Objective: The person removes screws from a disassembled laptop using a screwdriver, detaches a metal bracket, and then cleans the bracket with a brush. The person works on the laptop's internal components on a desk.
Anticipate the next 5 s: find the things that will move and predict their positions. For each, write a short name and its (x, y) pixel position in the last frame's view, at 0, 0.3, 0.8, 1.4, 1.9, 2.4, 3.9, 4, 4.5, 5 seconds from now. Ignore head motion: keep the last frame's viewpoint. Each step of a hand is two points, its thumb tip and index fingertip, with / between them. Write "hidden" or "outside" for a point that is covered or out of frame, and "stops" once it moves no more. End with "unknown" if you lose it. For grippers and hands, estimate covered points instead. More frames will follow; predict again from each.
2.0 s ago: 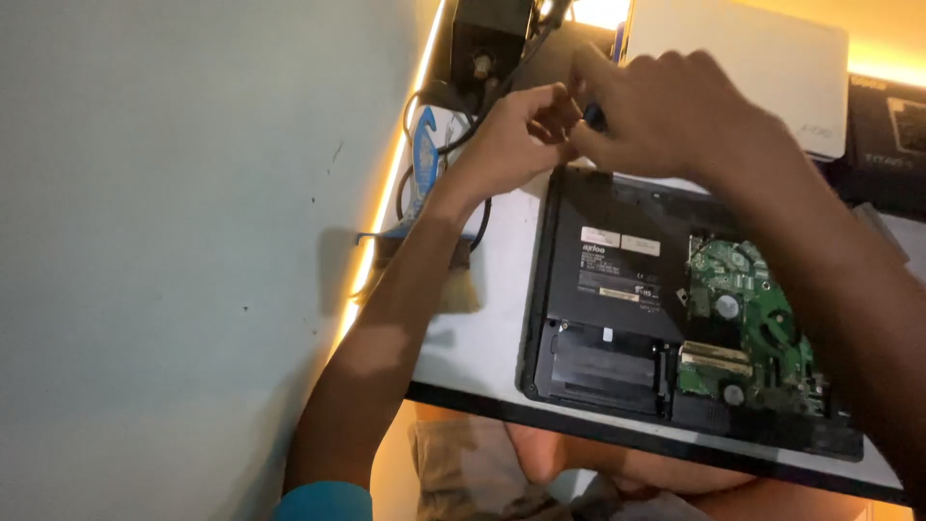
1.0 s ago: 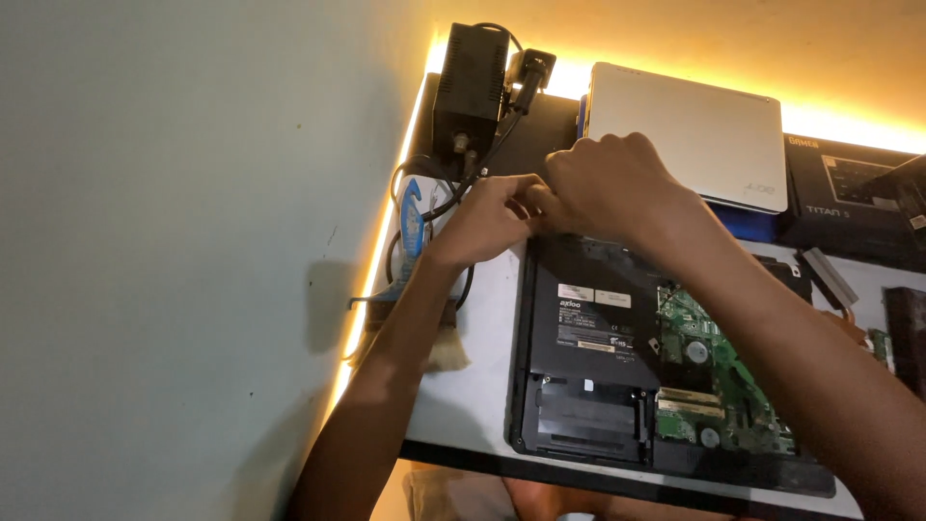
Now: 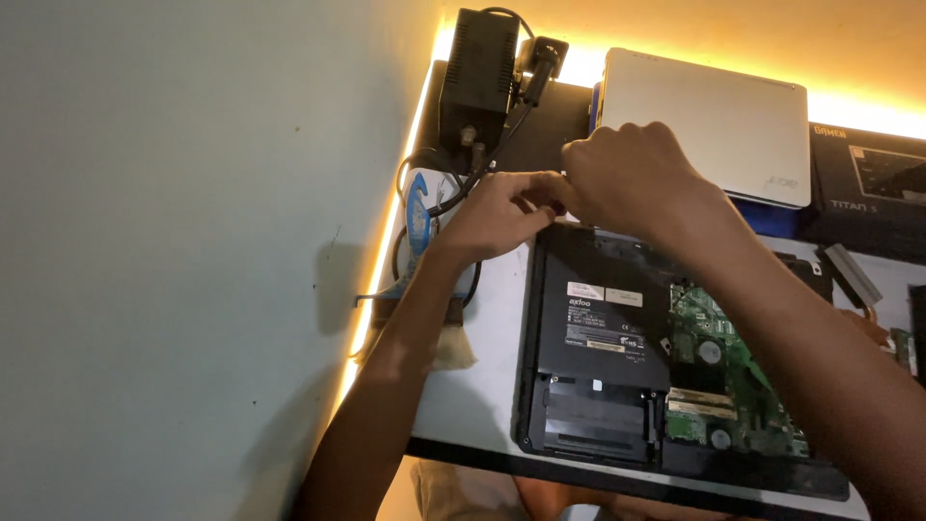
blue and black screwdriver: hidden hidden hidden (557, 203) (561, 188) (563, 184) (564, 193) (564, 190) (568, 184) (552, 186)
left hand: (557, 212)/(564, 212) (578, 225)/(571, 193) (568, 213)/(571, 207) (540, 199)/(557, 213) (536, 196)/(558, 207) (531, 194)/(557, 202) (528, 198)/(526, 227) (527, 198)/(527, 224) (527, 198)/(536, 225) (539, 207)/(563, 207)
right hand: (553, 181)/(591, 187) (553, 174)/(589, 214) (551, 182)/(598, 182) (557, 181)/(589, 198) (554, 194)/(582, 202) (565, 190)/(592, 204) (549, 205)/(557, 191) (552, 199)/(600, 206) (549, 198)/(573, 197) (556, 191)/(570, 198)

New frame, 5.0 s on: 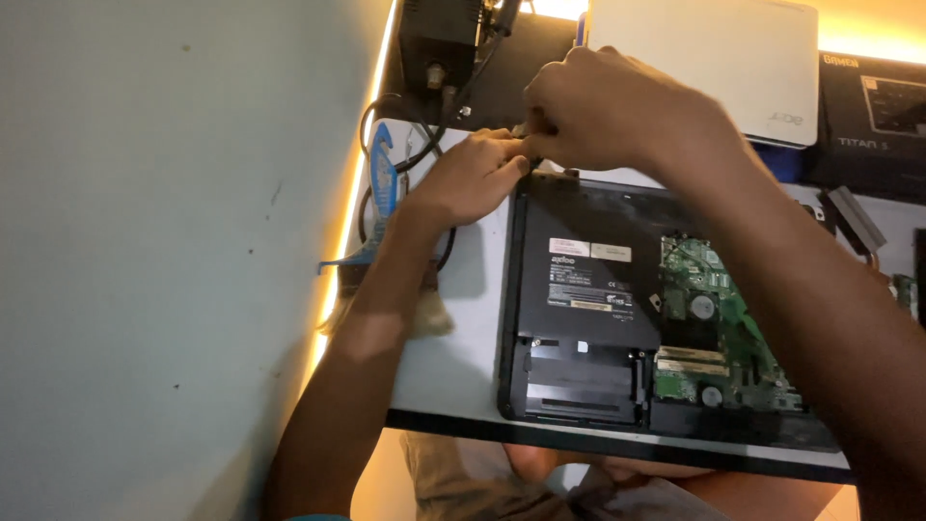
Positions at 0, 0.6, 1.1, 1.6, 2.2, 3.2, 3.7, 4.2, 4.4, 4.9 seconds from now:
blue and black screwdriver: (532, 133) outside outside (880, 181) hidden (890, 167) hidden hidden hidden hidden
left hand: (520, 158)/(547, 159) (724, 232)/(719, 220) (830, 224)/(824, 205) (820, 228)/(820, 205) (847, 225)/(795, 218) (863, 194)/(861, 203) (872, 211)/(859, 203) (854, 205)/(853, 207) (861, 203)/(864, 207) (860, 224)/(834, 214)
right hand: (537, 138)/(553, 146) outside (920, 208)/outside (845, 186)/(885, 184) (843, 171)/(907, 164) (874, 171)/(888, 166) (867, 152)/(901, 171) (847, 174)/(891, 135) (864, 168)/(898, 169) (871, 170)/(893, 183)

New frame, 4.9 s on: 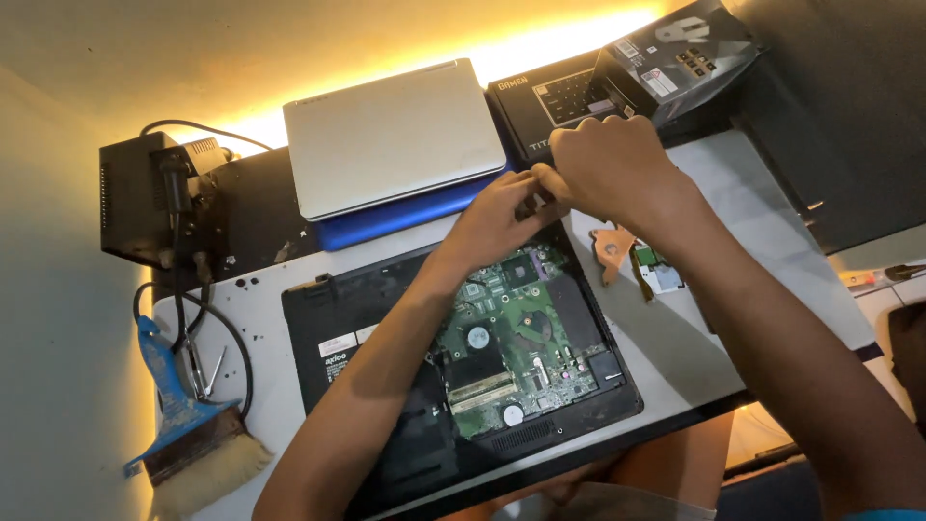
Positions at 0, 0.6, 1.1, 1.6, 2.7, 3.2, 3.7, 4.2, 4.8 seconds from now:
blue and black screwdriver: hidden hidden hidden (563, 160) (559, 173) (559, 179) (564, 174) (558, 176) (564, 181)
left hand: (564, 214)/(554, 209) (558, 200)/(553, 203) (552, 199)/(559, 194) (534, 191)/(542, 206) (546, 210)/(543, 212) (538, 202)/(549, 211) (531, 208)/(551, 207) (536, 232)/(548, 207) (539, 231)/(550, 211)
right hand: (545, 172)/(576, 169) (548, 171)/(573, 167) (540, 162)/(584, 153) (528, 167)/(584, 146) (535, 195)/(559, 153) (544, 191)/(564, 174) (547, 167)/(592, 166) (531, 194)/(561, 167) (544, 187)/(567, 174)

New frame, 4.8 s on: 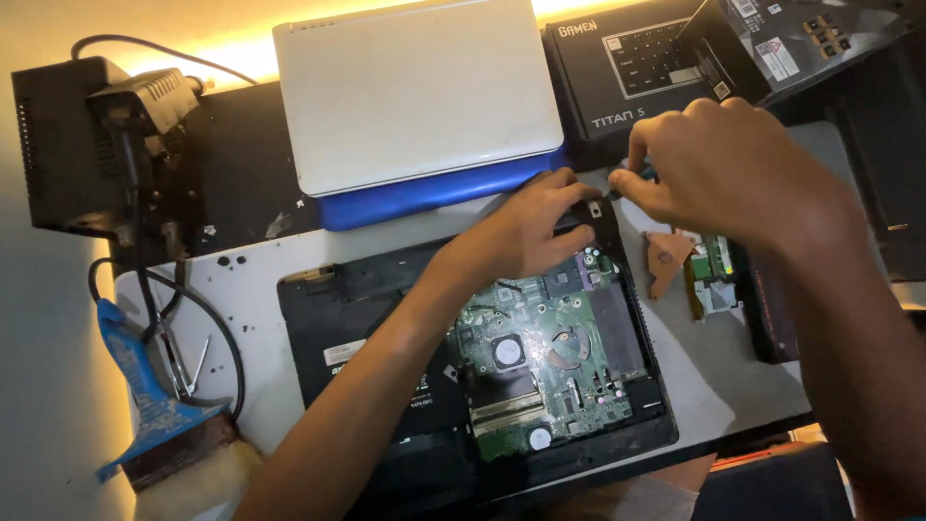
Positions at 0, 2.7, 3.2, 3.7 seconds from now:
blue and black screwdriver: (637, 177) hidden hidden (664, 162)

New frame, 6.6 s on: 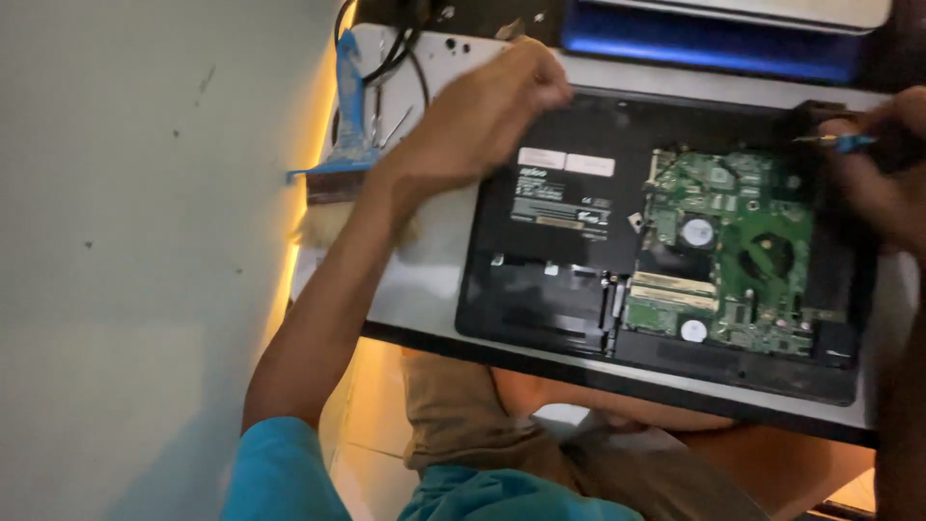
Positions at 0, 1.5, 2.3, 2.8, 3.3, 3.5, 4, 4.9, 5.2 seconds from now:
blue and black screwdriver: (864, 143) (737, 183) (730, 189) (758, 192) (742, 167) (742, 165) (740, 164) (762, 97) (765, 114)
left hand: (555, 89)/(553, 98) (657, 133)/(657, 128) (652, 135)/(650, 130) (666, 150)/(667, 139) (663, 147)/(660, 143) (664, 145)/(659, 143) (665, 146)/(660, 141) (651, 126)/(653, 120) (654, 146)/(651, 138)
right hand: (808, 143)/(852, 135) (735, 191)/(752, 168) (735, 199)/(750, 173) (746, 191)/(748, 173) (743, 170)/(750, 152) (739, 168)/(746, 150) (732, 166)/(735, 150) (713, 86)/(751, 73) (722, 113)/(755, 92)

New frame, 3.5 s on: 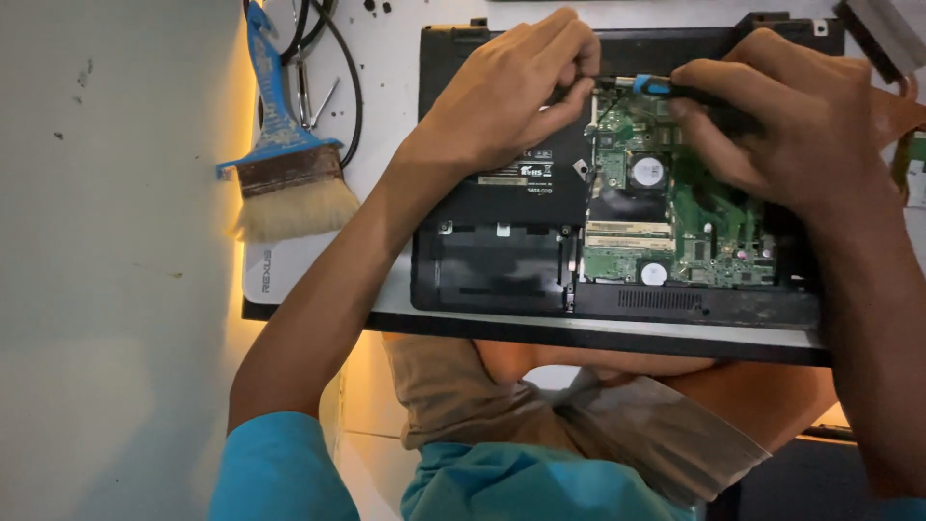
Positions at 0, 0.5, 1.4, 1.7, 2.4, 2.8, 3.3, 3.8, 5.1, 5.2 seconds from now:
blue and black screwdriver: (677, 90) (671, 87) (681, 7) (686, 26) (698, 8) (672, 37) (639, 49) (616, 12) outside outside
left hand: (588, 78)/(581, 75) (587, 78)/(582, 73) (573, 59)/(574, 52) (580, 81)/(578, 73) (577, 60)/(582, 53) (584, 82)/(586, 72) (579, 78)/(592, 77) (571, 76)/(588, 75) outside outside
right hand: (675, 93)/(678, 72) (665, 91)/(663, 72) (630, 4)/outside (643, 32)/(673, 3) outside (636, 27)/(667, 12) (610, 43)/(626, 25) (592, 20)/outside outside outside

